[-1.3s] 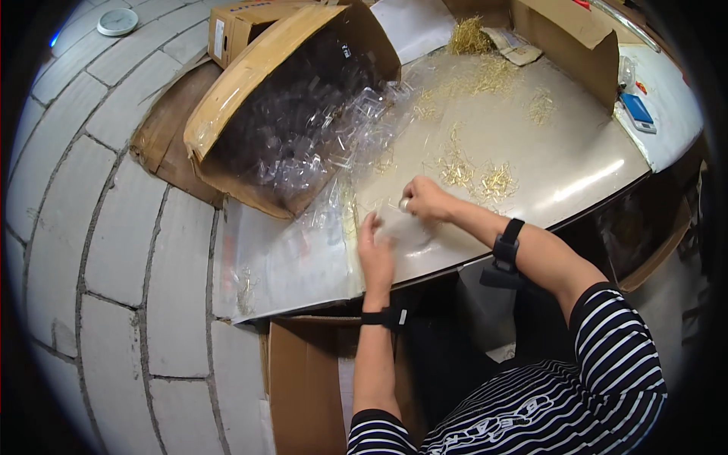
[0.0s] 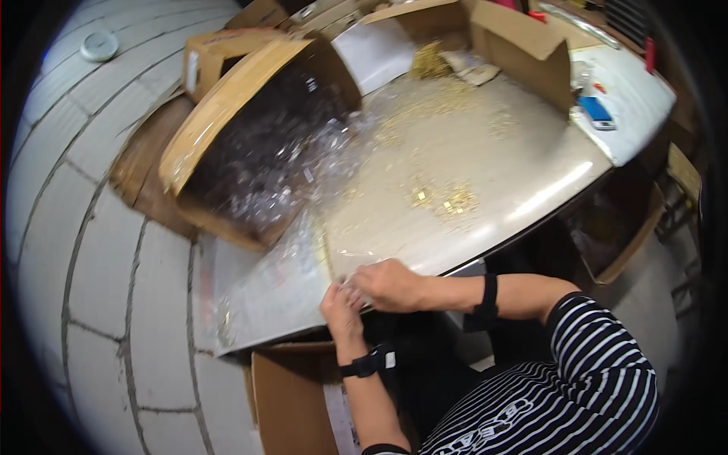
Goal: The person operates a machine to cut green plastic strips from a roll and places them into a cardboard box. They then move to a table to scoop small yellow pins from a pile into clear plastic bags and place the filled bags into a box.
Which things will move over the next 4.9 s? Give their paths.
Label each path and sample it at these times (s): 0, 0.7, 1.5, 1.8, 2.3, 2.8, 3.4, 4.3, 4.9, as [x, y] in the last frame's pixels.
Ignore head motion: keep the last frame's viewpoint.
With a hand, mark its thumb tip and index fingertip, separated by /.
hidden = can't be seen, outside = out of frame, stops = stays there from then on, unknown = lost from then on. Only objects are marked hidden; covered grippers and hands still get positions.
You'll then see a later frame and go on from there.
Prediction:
small clear plastic box: [350, 291] [417, 362] [478, 337] [480, 338] [472, 351] [459, 361] [455, 355] [454, 339] [456, 343]
bunch of small gold pins: [444, 200] [439, 205] [464, 296] [478, 334] [472, 356] [459, 362] [454, 355] [454, 343] [456, 345]
left hand: [347, 288]/[346, 276] [413, 372]/[403, 352] [455, 323]/[468, 317] [458, 326]/[473, 324] [455, 337]/[470, 335] [441, 343]/[459, 337] [432, 337]/[448, 330] [457, 353]/[442, 328] [459, 352]/[447, 330]
right hand: [365, 295]/[358, 286] [435, 217]/[423, 197] [476, 257]/[464, 239] [505, 294]/[496, 284] [486, 355]/[468, 350] [483, 355]/[458, 348] [460, 367]/[449, 333] [469, 320]/[466, 323] [474, 324]/[472, 320]

